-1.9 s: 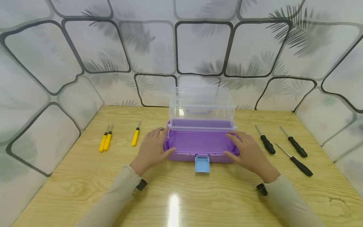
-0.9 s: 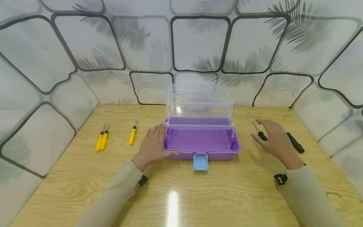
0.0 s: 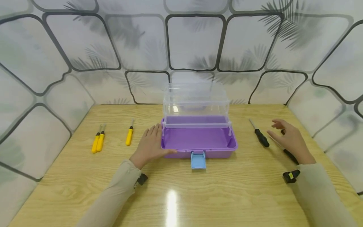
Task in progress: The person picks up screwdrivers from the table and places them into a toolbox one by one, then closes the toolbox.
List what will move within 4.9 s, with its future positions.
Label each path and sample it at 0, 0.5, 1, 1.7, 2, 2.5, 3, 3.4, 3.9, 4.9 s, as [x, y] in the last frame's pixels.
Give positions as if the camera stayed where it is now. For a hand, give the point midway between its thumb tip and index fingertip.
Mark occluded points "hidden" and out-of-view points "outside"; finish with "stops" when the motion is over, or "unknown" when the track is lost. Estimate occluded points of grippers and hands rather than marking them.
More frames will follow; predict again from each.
black-handled screwdriver with thin shaft: [288, 153] [288, 153] [288, 153] [287, 152] [287, 152] [287, 151] [285, 146] [285, 143] [286, 136] [274, 115]
right hand: [270, 126] [278, 136] [284, 150] [288, 155] [289, 156] [288, 154] [289, 149] [288, 146] [289, 138] [280, 118]

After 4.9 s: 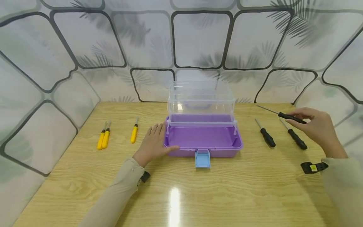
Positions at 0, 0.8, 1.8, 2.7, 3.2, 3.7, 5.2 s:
black-handled screwdriver with thin shaft: [282, 115] [255, 108] [221, 110] [209, 117] stops
right hand: [287, 118] [260, 110] [225, 112] [214, 117] [216, 118] [216, 118] [267, 109]

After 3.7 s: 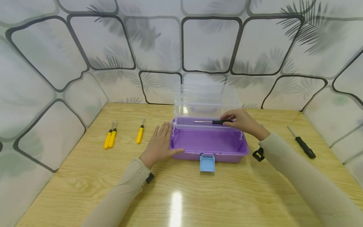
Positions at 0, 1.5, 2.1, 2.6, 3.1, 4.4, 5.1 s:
right hand: [222, 122] [275, 115] [300, 120] [306, 129] [306, 137] [302, 144] [303, 146]

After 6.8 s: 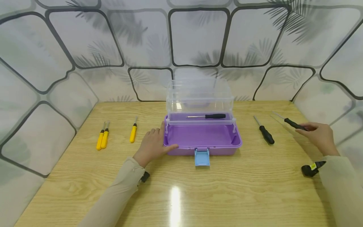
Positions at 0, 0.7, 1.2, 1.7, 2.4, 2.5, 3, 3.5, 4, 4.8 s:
black-handled screwdriver with ridged grip: [290, 122] [287, 116] [281, 109] [267, 105] [235, 103] [231, 103] [213, 107] [206, 108] stops
right hand: [295, 128] [294, 122] [289, 115] [277, 110] [247, 107] [242, 107] [224, 109] [217, 108] [216, 108] [218, 111]

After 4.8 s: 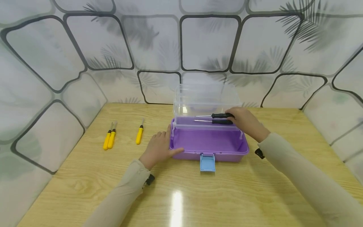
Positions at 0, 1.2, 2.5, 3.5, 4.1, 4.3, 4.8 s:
right hand: [226, 117] [230, 115] [269, 127] [272, 135] [271, 139] stops

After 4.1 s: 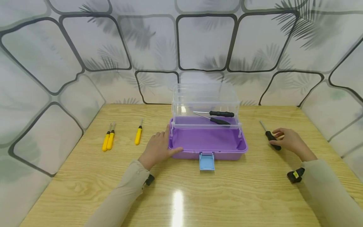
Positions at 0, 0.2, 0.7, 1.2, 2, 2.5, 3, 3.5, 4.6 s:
black-handled screwdriver with thick grip: [270, 136] [270, 136] [270, 136] [270, 136] [270, 136] [270, 136] [271, 133] [271, 130] [278, 118]
right hand: [270, 137] [270, 138] [270, 139] [271, 141] [273, 142] [273, 142] [275, 140] [276, 137] [286, 121]

